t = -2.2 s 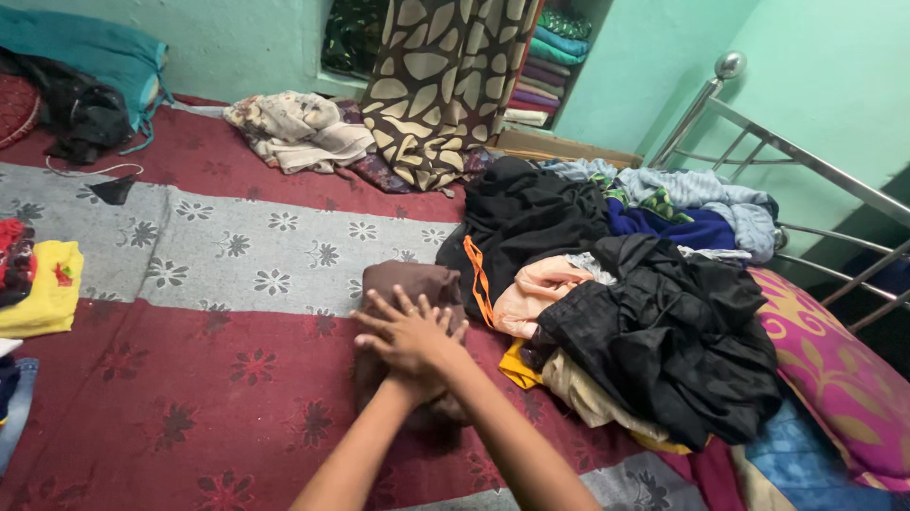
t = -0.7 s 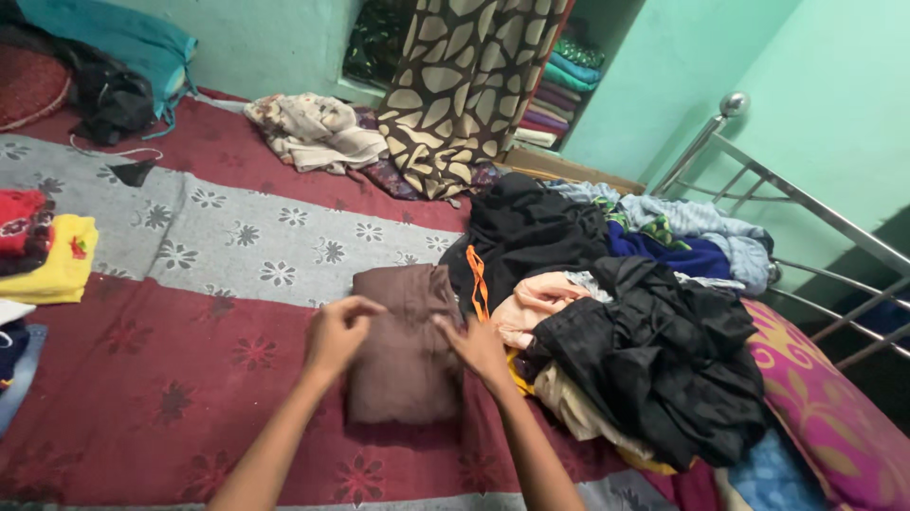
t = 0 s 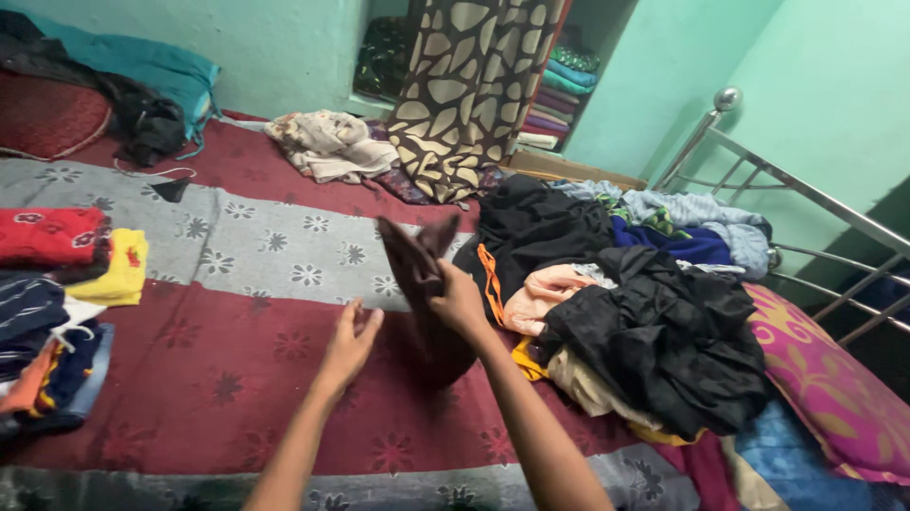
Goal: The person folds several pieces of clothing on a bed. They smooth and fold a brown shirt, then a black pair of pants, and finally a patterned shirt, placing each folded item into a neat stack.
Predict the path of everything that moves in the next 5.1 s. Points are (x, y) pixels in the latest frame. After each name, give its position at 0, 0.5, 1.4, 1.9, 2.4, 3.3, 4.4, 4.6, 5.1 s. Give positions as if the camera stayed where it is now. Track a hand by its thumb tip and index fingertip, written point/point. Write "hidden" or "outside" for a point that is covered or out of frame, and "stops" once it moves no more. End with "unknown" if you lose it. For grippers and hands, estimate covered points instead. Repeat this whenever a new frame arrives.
brown folded garment: (427, 295) (406, 338) (393, 340) (396, 342) (398, 345) (74, 169) outside outside (60, 230)
left hand: (374, 315)/(354, 298) (369, 288)/(366, 280) (394, 342)/(372, 290) (399, 341)/(373, 292) (346, 325)/(311, 331) outside outside outside outside
right hand: (425, 292)/(430, 273) (415, 381)/(403, 358) (417, 322)/(429, 297) (423, 325)/(432, 300) (452, 338)/(483, 330) (181, 159)/(185, 159) (30, 264)/(24, 234) (13, 268)/outside (163, 209)/(154, 182)

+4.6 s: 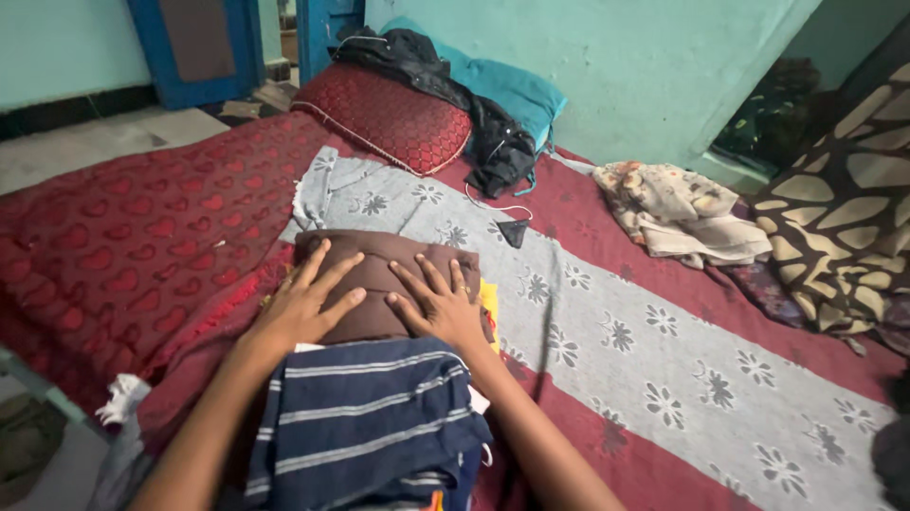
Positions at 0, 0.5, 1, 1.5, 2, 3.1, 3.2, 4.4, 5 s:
brown folded garment: (381, 287) (463, 320) stops
black satin garment: outside outside outside outside outside (727, 483) (725, 495) outside outside
left hand: (358, 299)/(356, 258) (390, 291)/(391, 237) outside outside outside (525, 370)/(550, 360) (532, 377)/(557, 369) outside (695, 411)/(692, 433)
right hand: (392, 310)/(391, 269) (557, 306)/(549, 265) outside outside outside outside outside outside outside

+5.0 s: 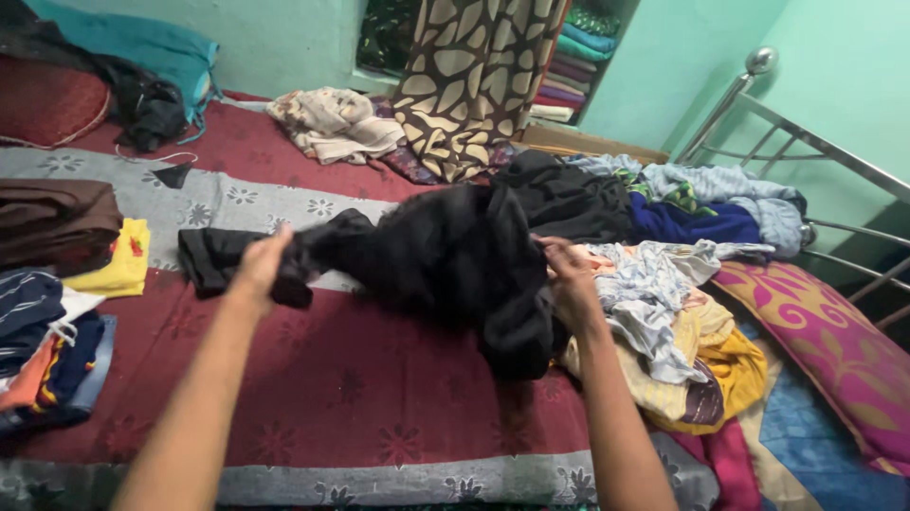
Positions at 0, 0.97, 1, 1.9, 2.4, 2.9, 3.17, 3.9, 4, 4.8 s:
black satin garment: (434, 263) (372, 289) (372, 289) (381, 310) (391, 315) (381, 290) (423, 207) (358, 285) (366, 280) (357, 282)
left hand: (285, 227)/(304, 245) (204, 325)/(208, 307) (199, 324)/(202, 308) (154, 276)/(178, 285) (268, 284)/(198, 265) (222, 232)/(205, 218) (170, 162)/(125, 136) (221, 321)/(204, 285) (215, 320)/(196, 283) (177, 324)/(166, 288)
right hand: (549, 250)/(543, 247) (524, 310)/(505, 298) (535, 318)/(514, 309) (550, 340)/(539, 344) (530, 359)/(521, 360) (536, 260)/(534, 261) (654, 201)/(646, 188) (500, 332)/(479, 318) (413, 358)/(406, 340) (418, 304)/(409, 295)

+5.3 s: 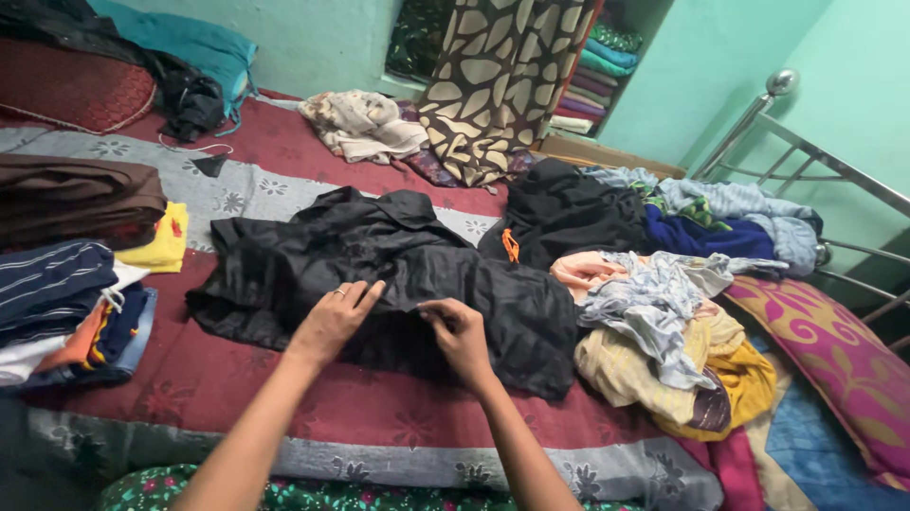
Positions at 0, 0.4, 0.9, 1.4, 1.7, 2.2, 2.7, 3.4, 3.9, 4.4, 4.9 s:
black satin garment: (391, 281) (394, 286) (389, 286) (398, 283) (393, 291) (395, 290) (415, 274) (393, 272) (353, 279) (342, 272) (327, 282)
left hand: (355, 311)/(380, 278) (364, 309)/(359, 308) (368, 350)/(376, 320) (394, 366)/(386, 317) (244, 286)/(227, 266) (230, 264)/(215, 267) (423, 267)/(420, 251) (337, 254)/(340, 252) (167, 296)/(161, 275) (162, 294)/(170, 289) (166, 303)/(169, 291)
right hand: (429, 315)/(422, 306) (416, 308)/(418, 301) (414, 346)/(405, 335) (432, 372)/(415, 350) (563, 350)/(572, 361) (575, 346)/(585, 366) (440, 276)/(452, 262) (409, 281)/(407, 250) (374, 333)/(377, 277) (410, 333)/(410, 305) (449, 252)/(440, 247)

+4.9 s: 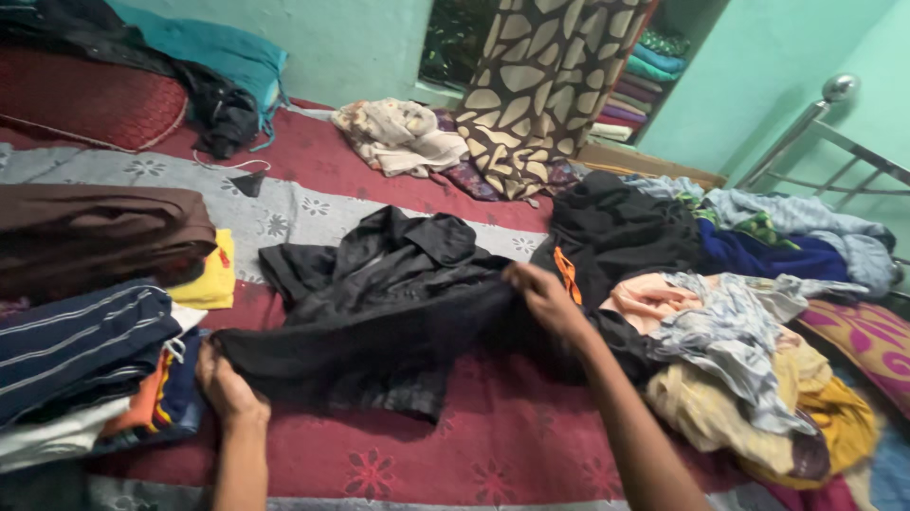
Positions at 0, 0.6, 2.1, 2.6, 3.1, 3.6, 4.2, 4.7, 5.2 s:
black satin garment: (391, 319) (377, 345) (562, 53) (436, 243) (435, 276) (422, 280) (423, 275) (406, 294) (406, 290)
left hand: (223, 342)/(226, 330) (222, 363)/(258, 348) (349, 5)/outside (263, 264)/(261, 255) (257, 326)/(259, 298) (498, 343)/(508, 310) (367, 332)/(380, 310) (292, 353)/(297, 334) (288, 357)/(295, 338)
right hand: (519, 287)/(509, 281) (404, 292)/(391, 287) (739, 64)/(740, 50) (533, 303)/(535, 293) (535, 352)/(530, 341) (527, 345)/(526, 329) (501, 314)/(495, 302) (534, 368)/(528, 336) (535, 381)/(532, 351)

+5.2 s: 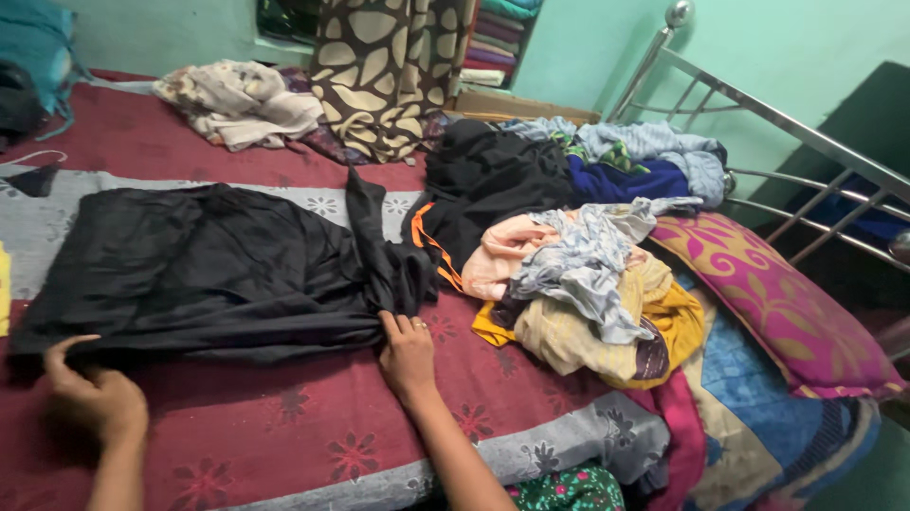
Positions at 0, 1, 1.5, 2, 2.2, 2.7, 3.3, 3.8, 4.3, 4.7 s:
black satin garment: (227, 273) (261, 271) (267, 271) (236, 273) (232, 275) (229, 277) stops

